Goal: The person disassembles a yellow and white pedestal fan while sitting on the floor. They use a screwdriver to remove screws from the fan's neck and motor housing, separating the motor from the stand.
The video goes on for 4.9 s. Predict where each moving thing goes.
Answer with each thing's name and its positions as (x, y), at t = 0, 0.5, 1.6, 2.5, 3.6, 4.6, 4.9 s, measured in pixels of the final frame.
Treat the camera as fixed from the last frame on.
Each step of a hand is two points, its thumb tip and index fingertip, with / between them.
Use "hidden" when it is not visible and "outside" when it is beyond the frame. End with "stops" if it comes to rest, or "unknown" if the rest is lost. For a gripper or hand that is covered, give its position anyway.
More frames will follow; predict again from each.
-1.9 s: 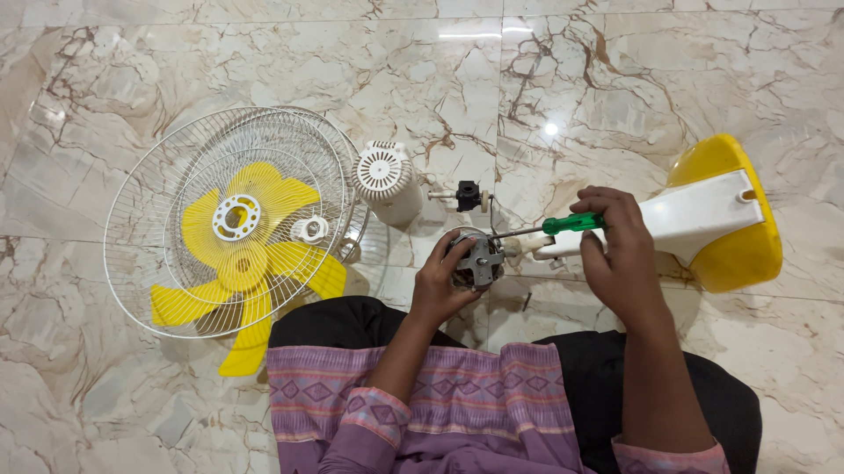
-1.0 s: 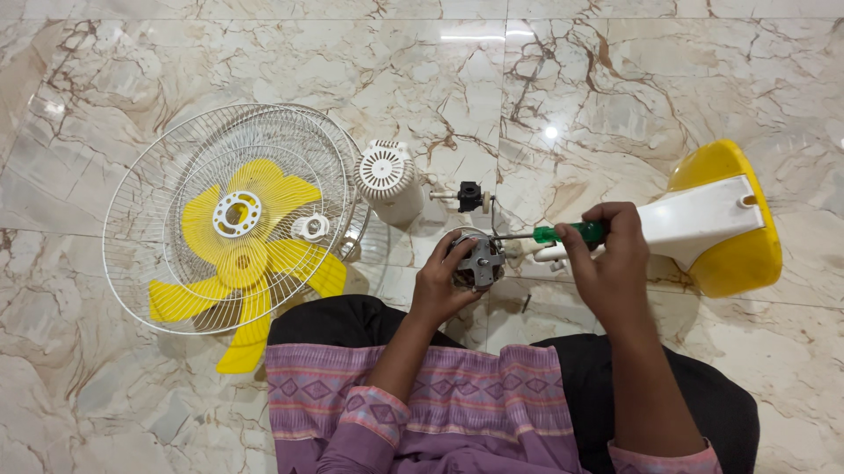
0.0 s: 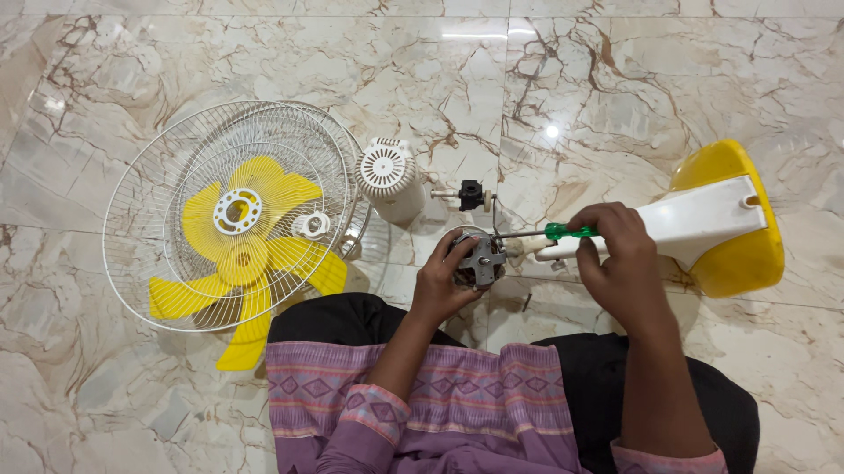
green-handled screwdriver: (554, 232) (598, 255) (561, 282) (560, 233) (546, 236) (541, 233) (538, 227)
right hand: (584, 240)/(576, 225) (598, 219)/(600, 213) (503, 245)/(499, 238) (571, 232)/(602, 212) (558, 238)/(584, 220) (552, 228)/(572, 214) (551, 225)/(571, 203)

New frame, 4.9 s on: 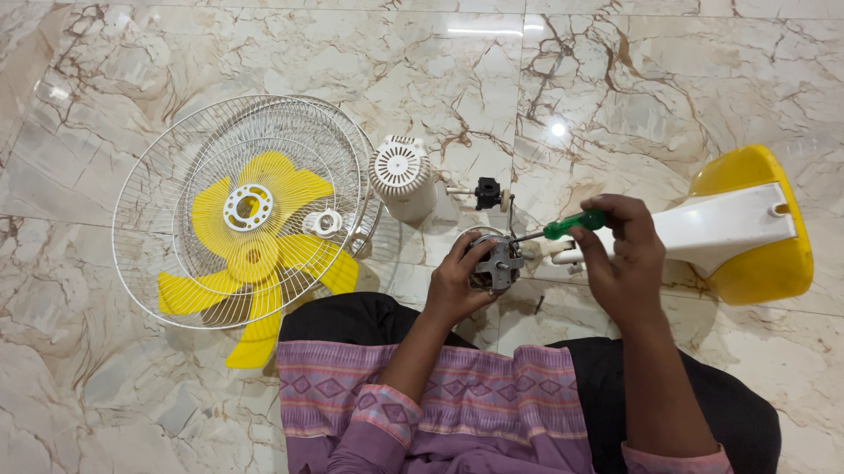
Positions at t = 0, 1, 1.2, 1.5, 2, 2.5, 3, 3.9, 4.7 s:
right hand: (574, 227)/(595, 205) (572, 227)/(602, 207) (585, 225)/(603, 211) (583, 223)/(611, 203) (583, 224)/(597, 201) (585, 222)/(606, 218) (587, 219)/(617, 193) (596, 217)/(620, 181) (595, 221)/(596, 202)

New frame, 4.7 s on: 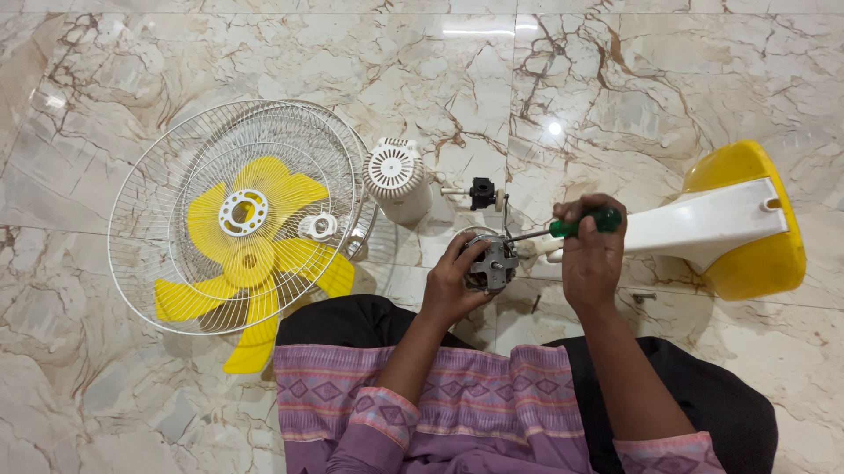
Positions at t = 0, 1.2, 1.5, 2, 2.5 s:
green-handled screwdriver: (564, 229) (558, 257) (609, 281) (567, 304) (537, 306)
left hand: (497, 290)/(487, 241) (496, 287)/(486, 240) (497, 287)/(477, 236) (496, 295)/(461, 232) (489, 305)/(479, 253)
right hand: (588, 220)/(590, 202) (519, 247)/(518, 231) (564, 270)/(572, 265) (542, 303)/(547, 299) (484, 312)/(517, 265)

